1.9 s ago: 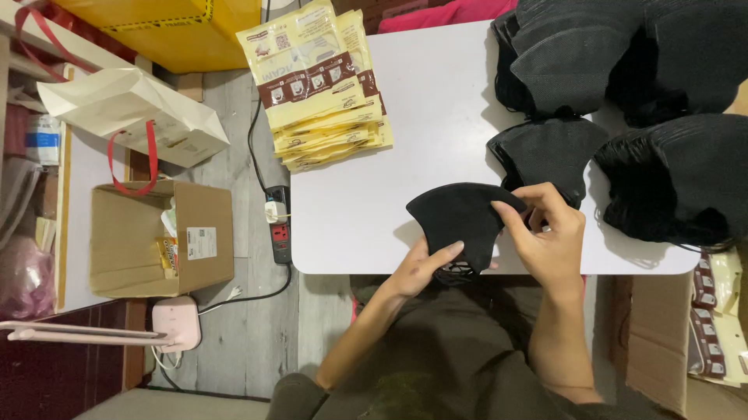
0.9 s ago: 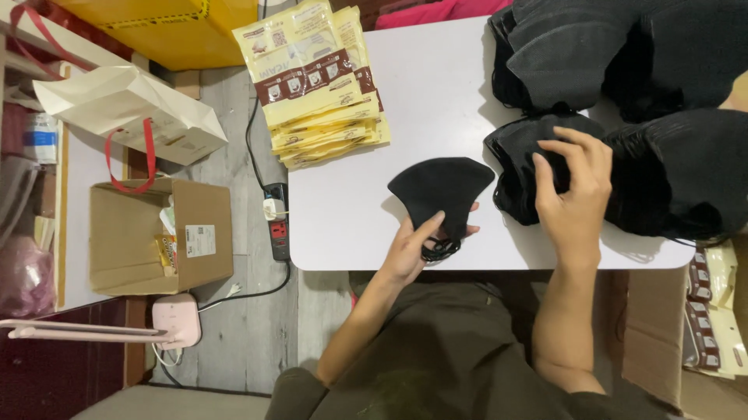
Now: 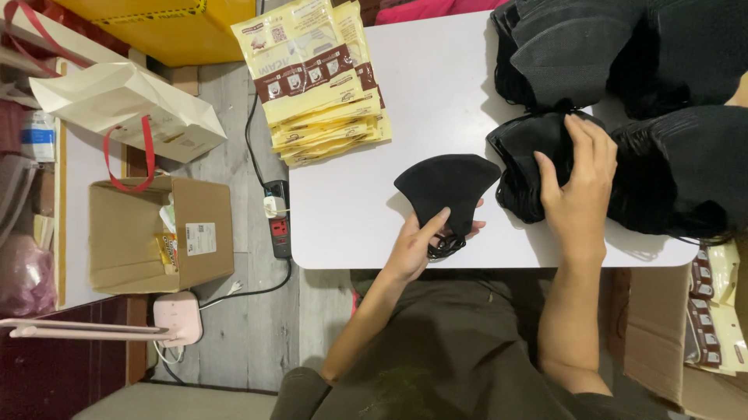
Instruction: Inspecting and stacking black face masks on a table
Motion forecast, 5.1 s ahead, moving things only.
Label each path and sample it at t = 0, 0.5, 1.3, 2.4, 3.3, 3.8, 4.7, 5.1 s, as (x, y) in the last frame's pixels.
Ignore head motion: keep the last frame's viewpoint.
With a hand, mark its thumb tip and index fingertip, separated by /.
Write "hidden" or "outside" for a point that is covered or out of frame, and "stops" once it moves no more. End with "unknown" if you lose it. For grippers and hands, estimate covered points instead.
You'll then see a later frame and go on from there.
stack of black face masks: (446, 190) (447, 190) (441, 188) (443, 188) (443, 181) (446, 195) (461, 223) (450, 230)
black face mask: (545, 144) (553, 151) (552, 175) (571, 195) (450, 205) (447, 199) (460, 226) hidden
left hand: (448, 210)/(467, 196) (448, 210)/(468, 197) (444, 208)/(462, 195) (444, 208)/(464, 195) (448, 214)/(451, 198) (458, 223)/(453, 209) (411, 255)/(445, 220) (448, 234)/(446, 221)
right hand: (542, 150)/(567, 119) (545, 155)/(553, 140) (586, 168)/(590, 157) (637, 179)/(637, 183) (479, 197)/(478, 188) (483, 179)/(499, 183) (483, 203)/(517, 167) (458, 232)/(453, 210)

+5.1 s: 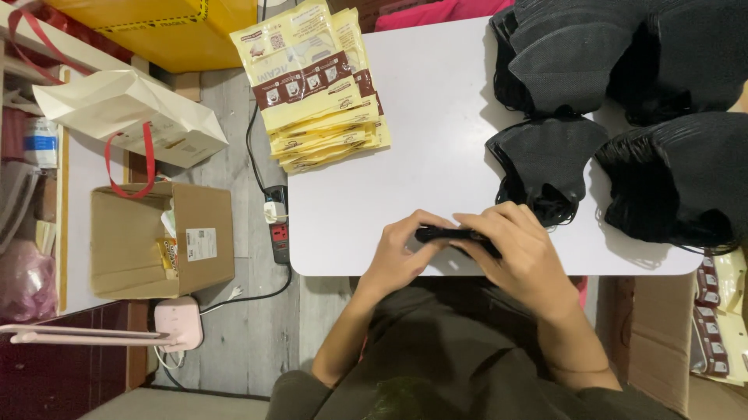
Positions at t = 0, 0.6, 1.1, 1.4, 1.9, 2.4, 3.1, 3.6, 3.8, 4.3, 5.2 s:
stack of black face masks: (453, 236) (449, 220) (444, 219) (454, 227) (515, 215) (531, 219) (524, 216) (514, 213) (494, 212) (460, 209) (465, 239)
left hand: (452, 240)/(449, 226) (439, 222)/(445, 213) (438, 222)/(443, 210) (442, 230)/(447, 219) unknown
right hand: (462, 238)/(456, 216) (437, 236)/(461, 182) (441, 232)/(455, 180) (456, 228)/(449, 214) (545, 206)/(553, 203) (565, 208)/(562, 202) (556, 206)/(554, 200) (545, 206)/(558, 207) (526, 205)/(540, 208) (481, 214)/(488, 199) (474, 223)/(468, 214)

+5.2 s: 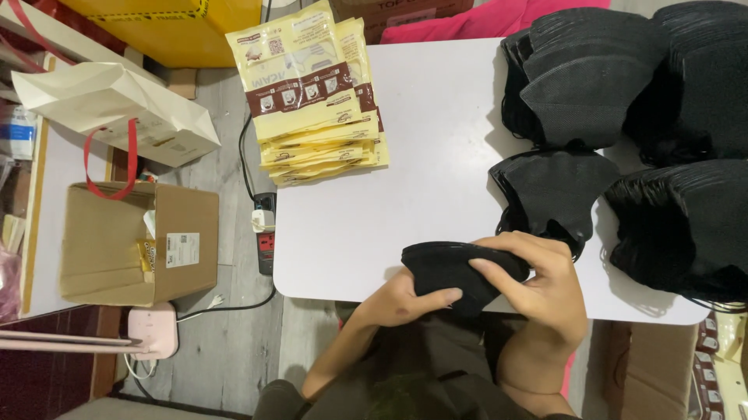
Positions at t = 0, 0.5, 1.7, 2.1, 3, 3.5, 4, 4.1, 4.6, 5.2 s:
stack of black face masks: (460, 272) (464, 272) (461, 258) (457, 249) (447, 232) stops
left hand: (457, 294)/(464, 276) (458, 304)/(465, 283) (462, 271)/(461, 283) (458, 266)/(456, 270) (444, 249)/(465, 244) (446, 251)/(465, 243) (446, 251)/(466, 246) (446, 250)/(466, 246) (445, 250)/(466, 249) (444, 249)/(466, 241)
right hand: (472, 259)/(465, 249) (483, 258)/(477, 250) (473, 247)/(469, 237) (467, 237)/(472, 220) (552, 198)/(565, 176) (551, 198)/(565, 172) (548, 198)/(571, 170) (548, 198)/(573, 171) (553, 200)/(577, 173) (562, 203)/(569, 193)

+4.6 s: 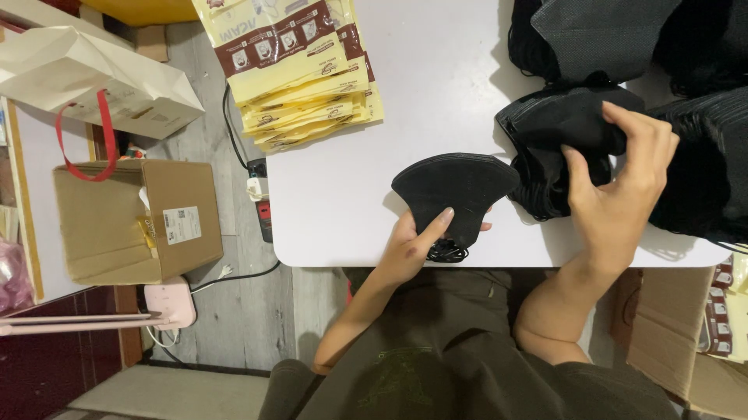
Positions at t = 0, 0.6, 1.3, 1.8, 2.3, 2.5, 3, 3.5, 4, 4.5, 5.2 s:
black face mask: (569, 126) (568, 138) (567, 167) (575, 162) (575, 160) (582, 167) (592, 183) (613, 198) (535, 228) (489, 274) (458, 226)
left hand: (453, 210)/(475, 206) (452, 209)/(475, 198) (451, 211)/(473, 203) (452, 212)/(474, 204) (451, 214)/(474, 202) (451, 214)/(476, 204) (452, 213)/(474, 201) (452, 210)/(471, 203) (446, 208)/(451, 205) (451, 207)/(475, 193) (447, 212)/(454, 193)
right hand: (573, 145)/(603, 111) (584, 148)/(593, 136) (592, 177)/(626, 152) (601, 160)/(632, 155) (600, 159)/(627, 155) (607, 165)/(634, 163) (627, 177)/(653, 186) (680, 186)/(681, 188) (584, 221)/(579, 215) (533, 260)/(535, 249) (499, 217)/(511, 214)

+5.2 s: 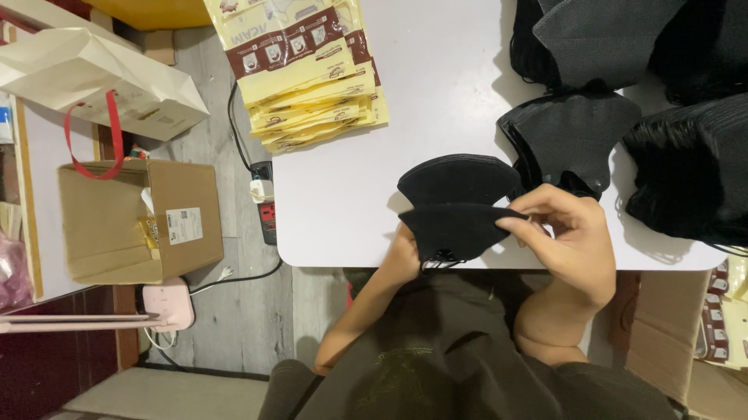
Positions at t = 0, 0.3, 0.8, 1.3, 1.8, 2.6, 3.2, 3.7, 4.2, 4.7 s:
black face mask: (460, 229) (459, 207) (457, 198) (458, 199) (459, 201) hidden hidden hidden hidden hidden
left hand: (449, 216)/(456, 197) (449, 221)/(452, 201) (451, 226)/(452, 210) (451, 224)/(455, 209) (442, 219)/(450, 205) (410, 211)/(449, 205) (482, 228)/(491, 214) (477, 223)/(490, 209) stops
right hand: (500, 220)/(512, 217) (495, 195)/(515, 199) (497, 179)/(509, 181) (501, 180)/(523, 175) (497, 179)/(515, 157) (495, 184)/(503, 160) (499, 181)/(509, 161) stops

